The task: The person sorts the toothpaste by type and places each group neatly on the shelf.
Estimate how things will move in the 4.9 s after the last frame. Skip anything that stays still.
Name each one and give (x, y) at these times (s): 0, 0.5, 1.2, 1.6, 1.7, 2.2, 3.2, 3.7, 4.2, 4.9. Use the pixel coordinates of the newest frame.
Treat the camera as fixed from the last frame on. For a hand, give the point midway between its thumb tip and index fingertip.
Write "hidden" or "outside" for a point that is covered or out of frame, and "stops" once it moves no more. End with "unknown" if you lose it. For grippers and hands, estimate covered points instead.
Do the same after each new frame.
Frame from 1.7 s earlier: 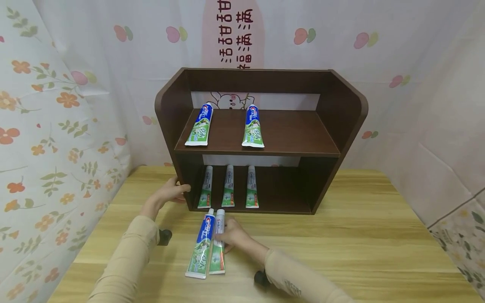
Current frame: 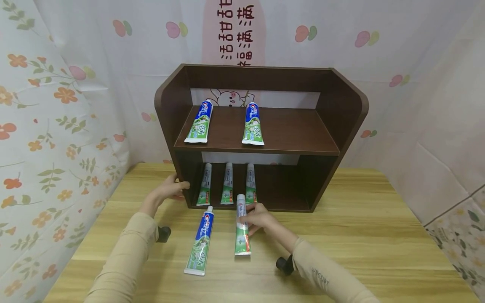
slim white and green toothpaste tube: (242, 226) (251, 214) (267, 199) (274, 191) (275, 191) (277, 187) stops
right hand: (244, 216) (254, 205) (273, 190) (278, 184) (278, 183) (280, 180) (278, 178) (264, 185) (239, 200) (210, 228)

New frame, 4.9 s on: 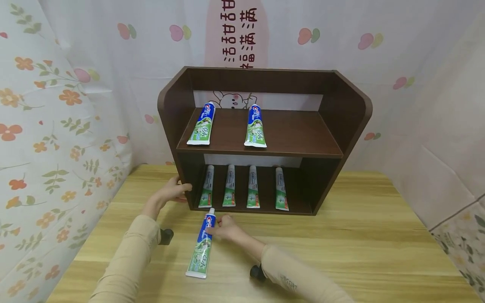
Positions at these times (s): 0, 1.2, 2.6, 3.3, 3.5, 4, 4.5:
blue and green Crest toothpaste tube: (202, 244) (205, 246) (236, 239) (240, 226) (241, 224) (245, 218) (246, 209)
right hand: (212, 230) (208, 230) (238, 221) (238, 208) (240, 205) (243, 197) (242, 187)

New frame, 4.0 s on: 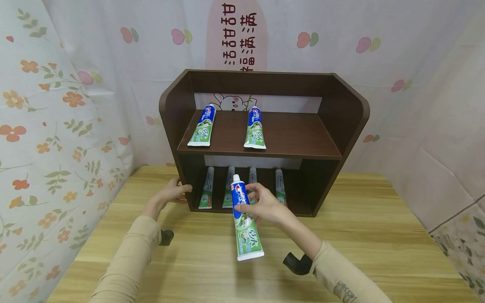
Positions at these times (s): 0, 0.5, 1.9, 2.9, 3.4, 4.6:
blue and green Crest toothpaste tube: (245, 219) (246, 210) (278, 166) (301, 131) (302, 128) (305, 131)
right hand: (243, 198) (242, 188) (279, 145) (307, 115) (307, 115) (311, 121)

